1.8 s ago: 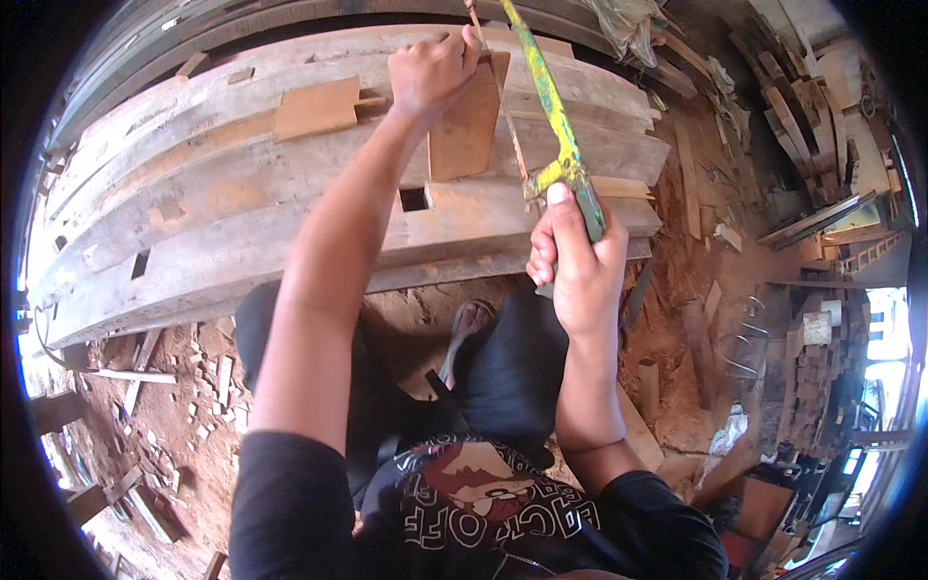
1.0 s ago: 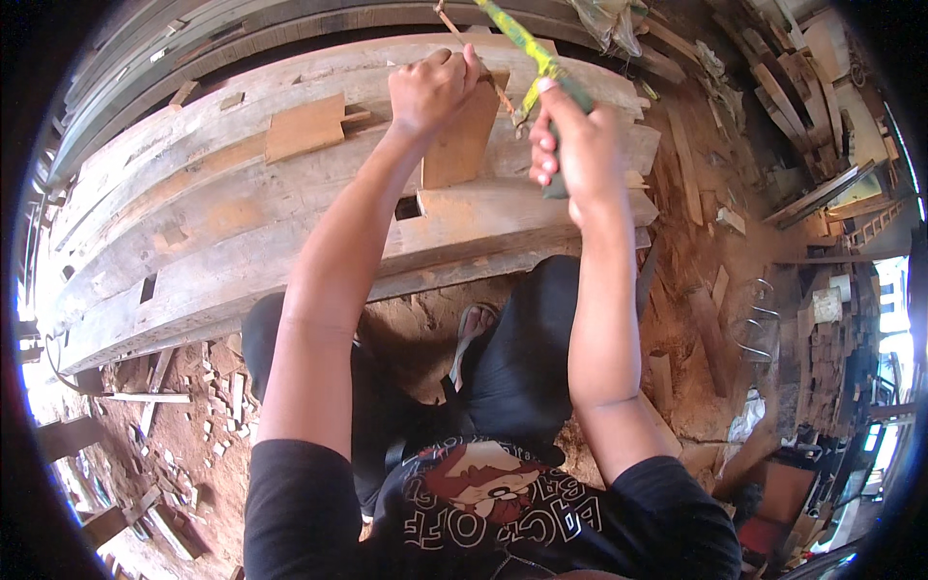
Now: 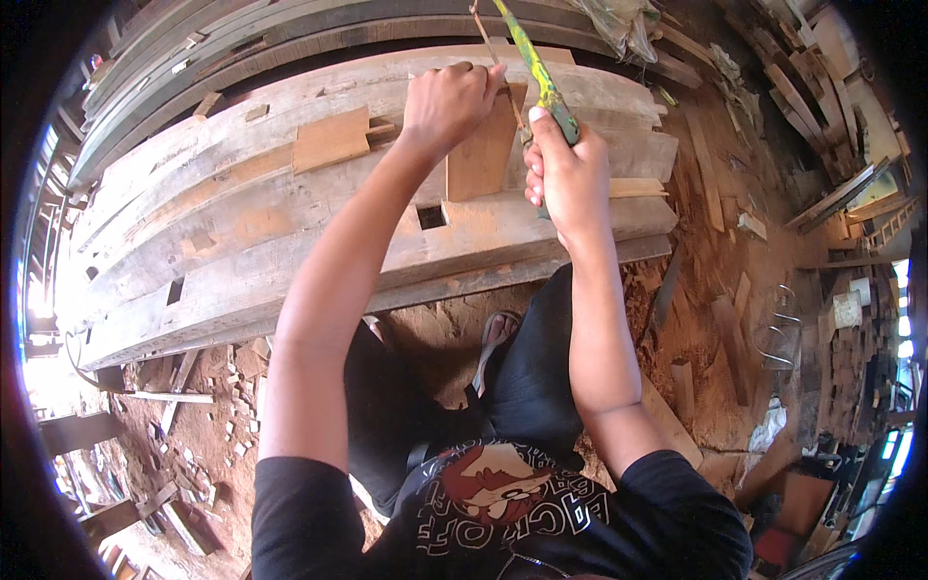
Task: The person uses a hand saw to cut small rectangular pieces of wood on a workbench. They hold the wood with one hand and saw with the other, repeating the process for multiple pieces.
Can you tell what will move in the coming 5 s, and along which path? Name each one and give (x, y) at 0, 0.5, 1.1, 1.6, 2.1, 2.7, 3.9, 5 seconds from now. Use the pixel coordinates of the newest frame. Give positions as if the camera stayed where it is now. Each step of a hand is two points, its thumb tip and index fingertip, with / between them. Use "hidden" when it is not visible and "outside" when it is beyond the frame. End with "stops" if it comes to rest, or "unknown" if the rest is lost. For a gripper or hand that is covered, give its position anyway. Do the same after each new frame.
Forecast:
yellow-green hacksaw: (538, 75) (556, 82) (547, 108) (553, 74) (541, 88) (540, 108) (581, 121) (554, 68)
rectangular brown wooden board: (483, 145) (482, 141) (471, 133) (482, 140) (482, 137) (486, 137) (506, 135) (506, 137)
left hand: (495, 72)/(471, 89) (484, 103)/(474, 82) (473, 86)/(460, 71) (487, 97)/(476, 78) (477, 104)/(456, 80) (456, 67)/(455, 102) (471, 70)/(473, 98) (481, 73)/(473, 111)
right hand: (533, 109)/(540, 143) (551, 112)/(552, 146) (557, 156)/(549, 182) (561, 107)/(561, 148) (543, 132)/(541, 161) (531, 155)/(523, 176) (607, 200)/(600, 242) (559, 97)/(560, 136)

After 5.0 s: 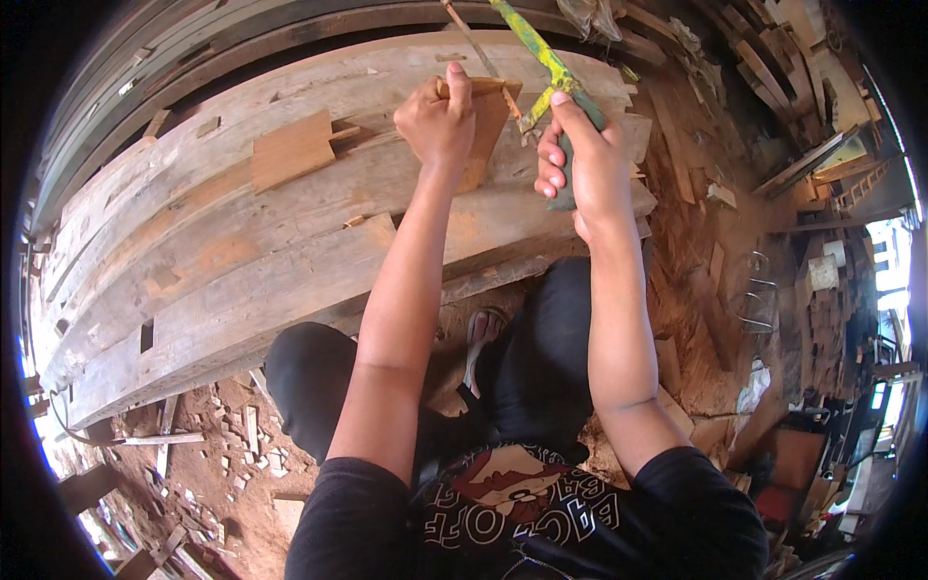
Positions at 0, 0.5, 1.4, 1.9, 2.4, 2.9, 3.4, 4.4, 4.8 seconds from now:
yellow-green hacksaw: (548, 61) (557, 72) (569, 68) (546, 47) (553, 67) (608, 141) (575, 79) (547, 98) (571, 91)
rectangular brown wooden board: (484, 133) (485, 137) (473, 128) (481, 133) (482, 138) (481, 141) (476, 142) (452, 136) (449, 135)
left hand: (456, 65)/(446, 107) (460, 71)/(444, 100) (456, 56)/(443, 91) (466, 63)/(450, 95) (459, 65)/(445, 101) (460, 63)/(445, 99) (457, 68)/(445, 100) (416, 65)/(413, 114) (413, 64)/(408, 115)
right hand: (554, 93)/(555, 136) (565, 105)/(560, 150) (596, 101)/(603, 156) (558, 69)/(563, 107) (573, 104)/(570, 144) (628, 210)/(613, 250) (574, 121)/(577, 173) (553, 172)/(540, 196) (602, 150)/(580, 182)

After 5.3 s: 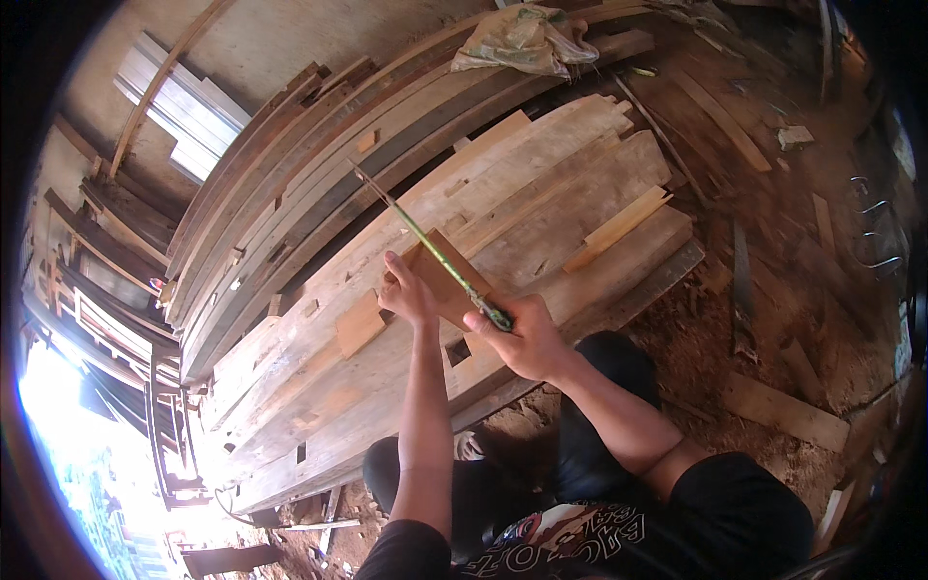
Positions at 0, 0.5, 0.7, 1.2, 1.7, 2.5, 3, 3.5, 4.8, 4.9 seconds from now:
yellow-green hacksaw: (432, 251) (522, 197) (538, 198) (551, 202) (550, 201) (546, 193) (545, 221) (560, 202) (558, 209) (536, 189)
left hand: (386, 252)/(413, 281) (384, 250)/(401, 273) (384, 249)/(397, 265) (399, 271)/(410, 291) (400, 265)/(406, 268) (412, 261)/(418, 264) (410, 261)/(413, 262) (426, 258)/(426, 263) stops
right hand: (465, 316)/(480, 326) (526, 255)/(540, 277) (539, 241)/(552, 266) (550, 236)/(561, 260) (551, 234)/(562, 258) (552, 227)/(566, 250) (574, 263)/(591, 280) (599, 244)/(611, 271) (579, 247)/(595, 277) (557, 227)/(575, 254)

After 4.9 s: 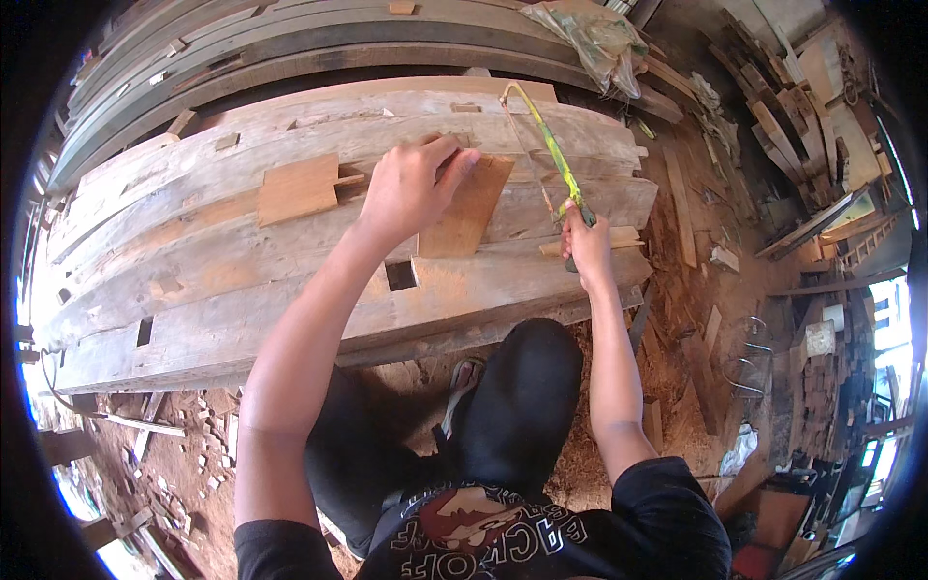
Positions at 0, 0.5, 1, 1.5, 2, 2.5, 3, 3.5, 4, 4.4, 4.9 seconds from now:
rectangular brown wooden board: (464, 206) (464, 205) (453, 197) (445, 193) (456, 205) (453, 195) (468, 192) (455, 196) (458, 211) stops
left hand: (472, 157)/(453, 161) (472, 152)/(451, 156) (453, 139)/(444, 141) (437, 136)/(429, 139) (459, 149)/(452, 130) outside outside (448, 423)/(451, 393) (343, 182)/(337, 178) (364, 159)/(365, 151) (342, 161)/(338, 138)
right hand: (568, 211)/(568, 242) (587, 225)/(586, 254) (584, 214)/(579, 223) (585, 225)/(589, 221) (473, 206)/(500, 161) (477, 200)/(485, 192) (490, 196)/(491, 188) (470, 164)/(471, 155) (317, 498)/(295, 448) (343, 577)/(332, 556) outside

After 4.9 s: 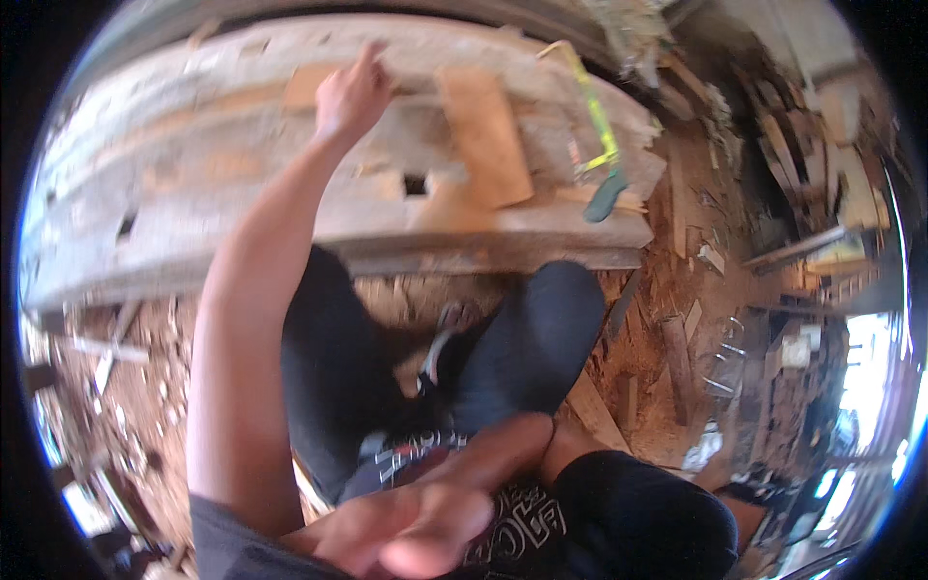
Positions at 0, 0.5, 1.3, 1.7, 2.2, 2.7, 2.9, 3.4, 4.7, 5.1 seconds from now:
yellow-green hacksaw: (597, 122) (597, 122) (597, 122) (597, 122) (597, 122) (597, 122) (597, 122) (597, 122) (646, 118) (651, 109)
rectangular brown wooden board: (486, 136) (486, 136) (486, 136) (453, 131) (516, 120) (509, 128) (517, 124) (508, 119) (500, 110) (515, 123)
left hand: (382, 66)/(383, 44) (386, 67)/(382, 47) (417, 66)/(424, 35) (426, 67)/(430, 48) (470, 34)/(468, 17) (455, 48)/(461, 20) (448, 51)/(440, 18) (447, 56)/(432, 33) (496, 68)/(489, 51) (520, 85)/(515, 68)
right hand: (440, 566)/outside outside (436, 436)/(397, 414) (562, 246)/(553, 229) (560, 246)/(547, 234) (544, 244)/(532, 229) (539, 241)/(527, 223) (592, 244)/(612, 220) (644, 175)/(640, 191) (680, 204)/(673, 218)

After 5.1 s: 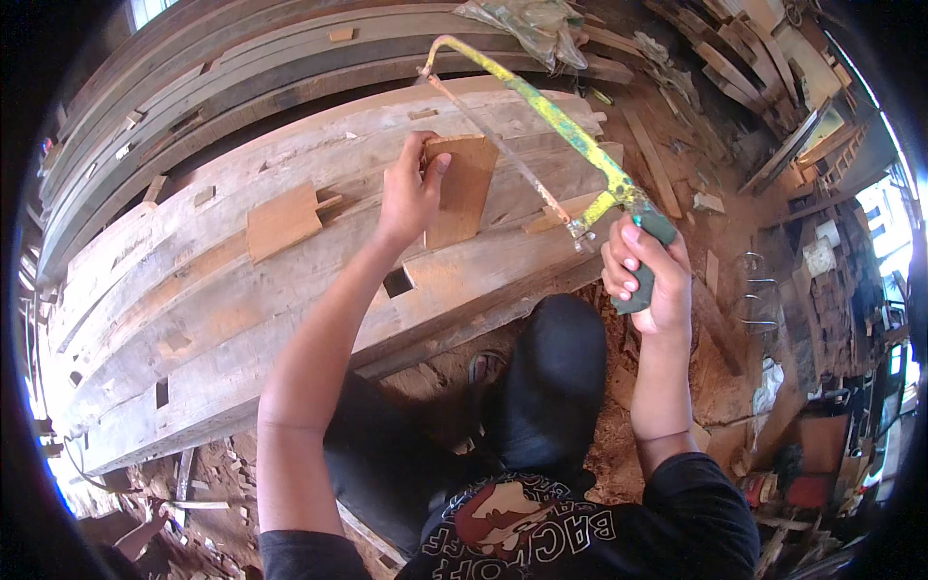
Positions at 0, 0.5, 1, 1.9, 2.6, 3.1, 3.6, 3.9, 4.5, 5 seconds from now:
yellow-green hacksaw: (568, 133) (559, 146) (560, 149) (564, 165) (553, 159) (544, 148) (524, 156) (535, 131) (536, 154) (556, 187)
rectangular brown wooden board: (458, 188) (455, 189) (455, 189) (457, 189) (456, 187) (464, 193) (436, 183) (457, 193) (436, 185) (449, 185)
left hand: (445, 154)/(434, 139) (441, 157)/(429, 139) (467, 115)/(448, 124) (463, 116)/(438, 145) (457, 114)/(433, 144) (467, 116)/(443, 143) (423, 111)/(403, 140) (460, 121)/(435, 146) (426, 116)/(407, 143) (441, 110)/(418, 140)
right hand: (627, 225)/(627, 240) (596, 231)/(597, 240) (589, 229)/(588, 248) (596, 225)/(596, 252) (594, 232)/(591, 250) (574, 211)/(577, 242) (557, 217)/(567, 252) (550, 179)/(564, 216) (551, 209)/(558, 238) (579, 258)/(580, 282)

